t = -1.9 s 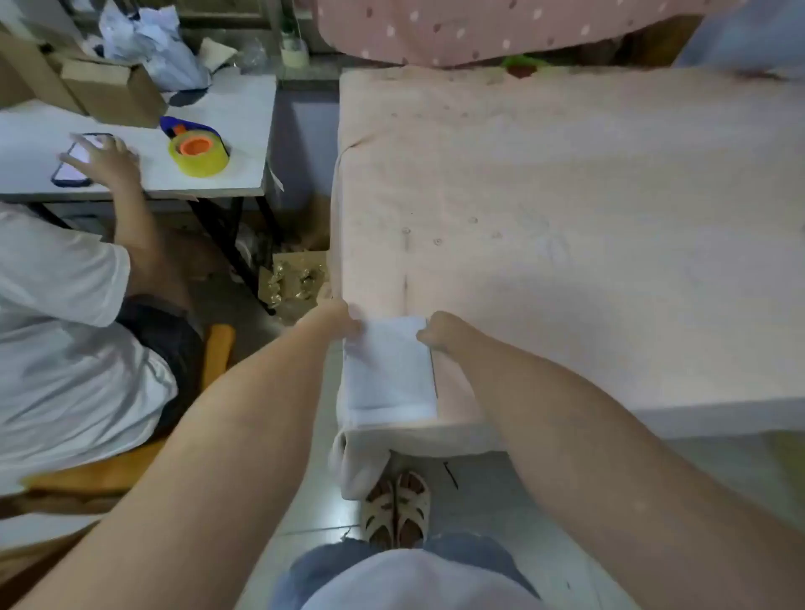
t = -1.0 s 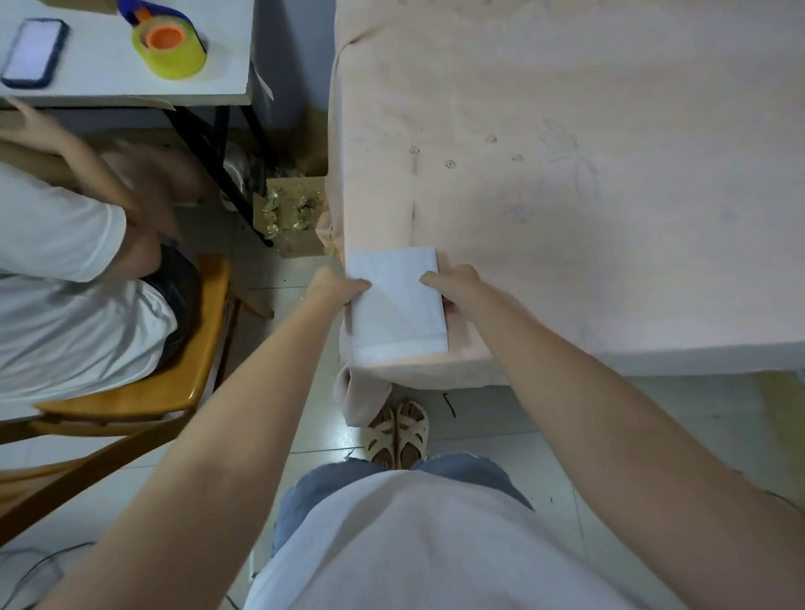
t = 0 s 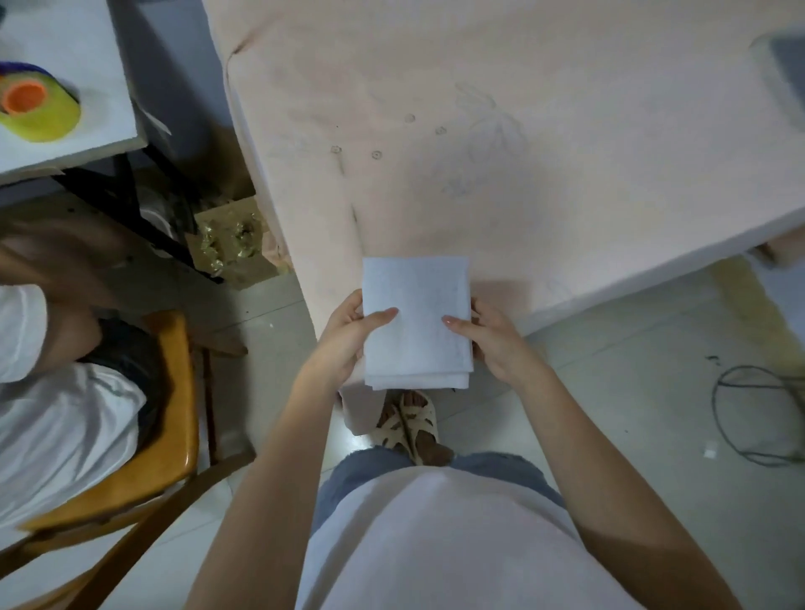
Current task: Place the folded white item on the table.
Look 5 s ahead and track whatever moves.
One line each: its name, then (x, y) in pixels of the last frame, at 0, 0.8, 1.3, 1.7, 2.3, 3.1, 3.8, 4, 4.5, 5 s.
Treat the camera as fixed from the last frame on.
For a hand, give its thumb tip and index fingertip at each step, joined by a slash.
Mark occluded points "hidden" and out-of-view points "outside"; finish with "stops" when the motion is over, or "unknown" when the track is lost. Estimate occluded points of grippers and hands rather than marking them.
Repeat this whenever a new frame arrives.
folded white cloth: (416, 322) (604, 318) (724, 348) (779, 328) outside outside outside outside (774, 77) (732, 92)
left hand: (397, 312)/(392, 292) (588, 309)/(585, 290) (713, 334)/(710, 318) (771, 309)/(779, 297) outside outside outside outside (757, 78)/(742, 75) (721, 91)/(696, 93)
right hand: (442, 320)/(445, 304) (629, 329)/(634, 317) (755, 368)/(749, 361) outside/(800, 349) outside outside outside outside (804, 73)/(797, 74) (763, 92)/(752, 85)

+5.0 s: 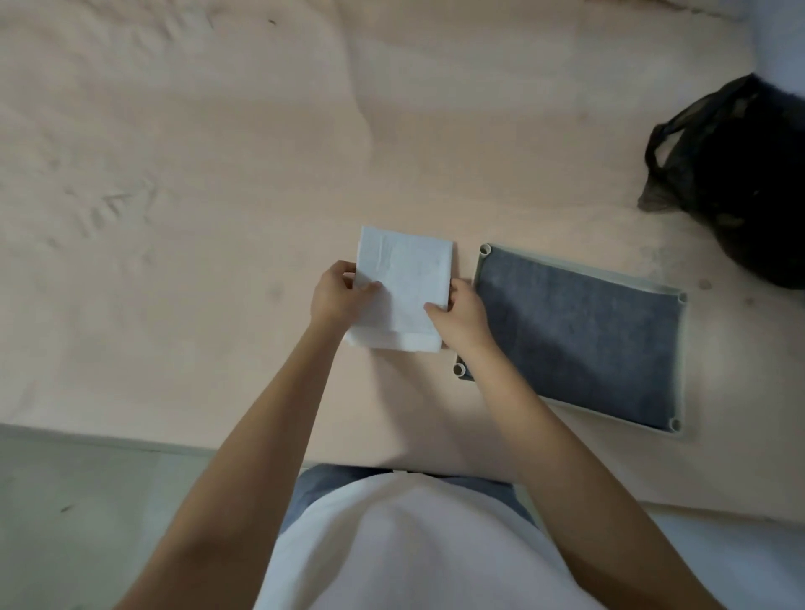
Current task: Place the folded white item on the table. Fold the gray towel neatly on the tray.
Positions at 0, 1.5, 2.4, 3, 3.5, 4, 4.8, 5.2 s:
left hand: (373, 282)/(360, 271) (387, 266)/(382, 237) (378, 306)/(371, 277) (444, 361)/(445, 318) (507, 381)/(478, 325) (526, 383)/(469, 328) (657, 308)/(644, 285) (670, 291)/(638, 269)
right hand: (429, 307)/(438, 291) (402, 268)/(421, 239) (399, 303)/(421, 287) (548, 381)/(586, 368) (652, 399)/(692, 384) (664, 386)/(687, 357) (667, 403)/(671, 404) (642, 411)/(665, 410)

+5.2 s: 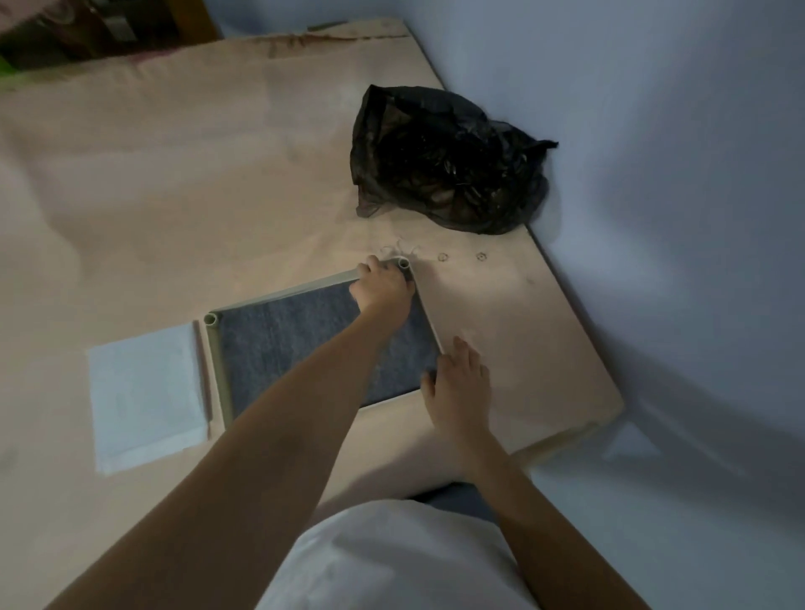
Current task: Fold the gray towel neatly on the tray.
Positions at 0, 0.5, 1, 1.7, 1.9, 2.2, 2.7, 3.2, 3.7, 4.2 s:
gray towel: (317, 340) (315, 339) (323, 363) (297, 361) stops
left hand: (407, 278)/(382, 269) (411, 275)/(377, 267) (373, 274)/(367, 285) (295, 317)/(285, 318) (294, 320)/(278, 316) (299, 323)/(287, 302) (318, 334)/(301, 310) (318, 334)/(299, 308) (334, 386)/(311, 344) (326, 384)/(309, 348)
right hand: (430, 394)/(445, 383) (424, 385)/(430, 372) (389, 378)/(400, 374) (331, 398)/(334, 394) (339, 397)/(336, 392) (337, 367)/(332, 355) (318, 324)/(329, 300) (326, 328)/(326, 296) (347, 375)/(332, 339) (352, 381)/(342, 346)

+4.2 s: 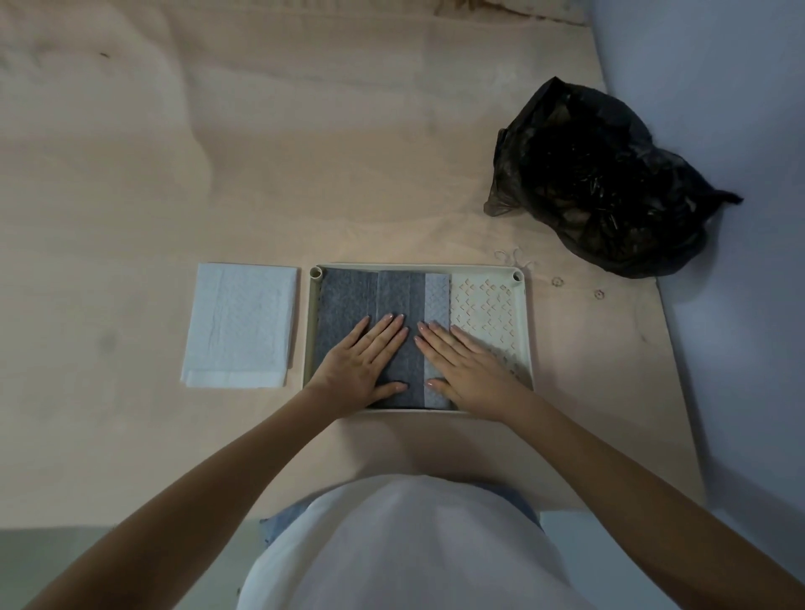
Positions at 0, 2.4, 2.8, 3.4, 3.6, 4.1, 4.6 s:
gray towel: (384, 337) (389, 345) (388, 345) (391, 341) (409, 338) (424, 347) (433, 342)
left hand: (406, 375)/(394, 331) (347, 297)/(318, 270) (342, 286)/(336, 280) (346, 268)/(341, 278) (378, 269)/(370, 265) (433, 274)/(416, 267) (443, 281)/(426, 281)
right hand: (428, 378)/(426, 339) (304, 367)/(334, 362) (315, 369)/(344, 359) (337, 368)/(356, 383) (374, 366)/(393, 384) (438, 374)/(451, 394) (444, 382)/(454, 387)

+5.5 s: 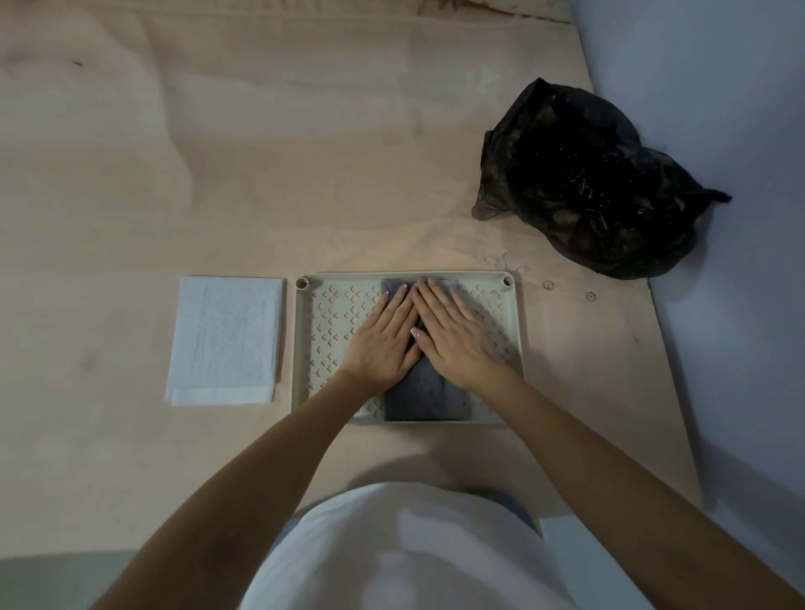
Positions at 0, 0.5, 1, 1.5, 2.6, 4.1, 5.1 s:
gray towel: (425, 352) (425, 352) (425, 352) (425, 352) (425, 352) (405, 352) (406, 343)
left hand: (423, 332)/(412, 298) (412, 333)/(404, 297) (415, 332)/(402, 291) (410, 379)/(398, 339) (390, 395)/(374, 344) (375, 339)/(362, 330) (380, 303)/(382, 329)
right hand: (416, 322)/(424, 298) (421, 323)/(428, 292) (422, 325)/(429, 292) (421, 385)/(427, 343) (403, 402)/(407, 349) (441, 316)/(437, 327) (428, 305)/(422, 324)

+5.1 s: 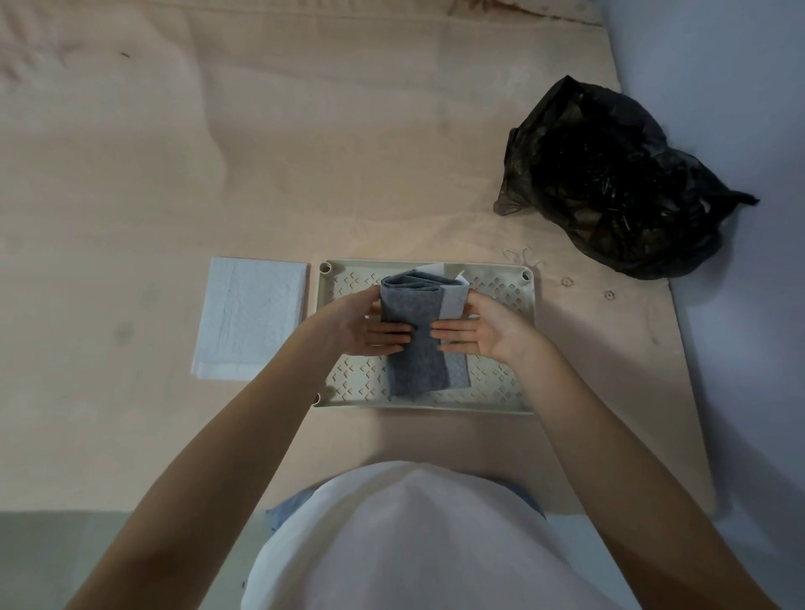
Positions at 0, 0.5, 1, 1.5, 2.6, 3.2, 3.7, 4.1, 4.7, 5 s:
left hand: (399, 290)/(399, 316) (398, 320)/(397, 303) (402, 334)/(399, 310) (398, 332)/(398, 308) (416, 331)/(421, 323) (401, 375)/(433, 352) (407, 365)/(434, 345) (402, 327)/(410, 306) (421, 326)/(409, 296) (418, 328)/(411, 294)
right hand: (447, 294)/(439, 313) (440, 310)/(441, 306) (435, 348)/(437, 311) (445, 356)/(440, 316) (434, 361)/(438, 315) (446, 364)/(443, 312) (446, 360)/(439, 317) (447, 370)/(436, 331) (427, 308)/(433, 278) (425, 321)/(431, 290)

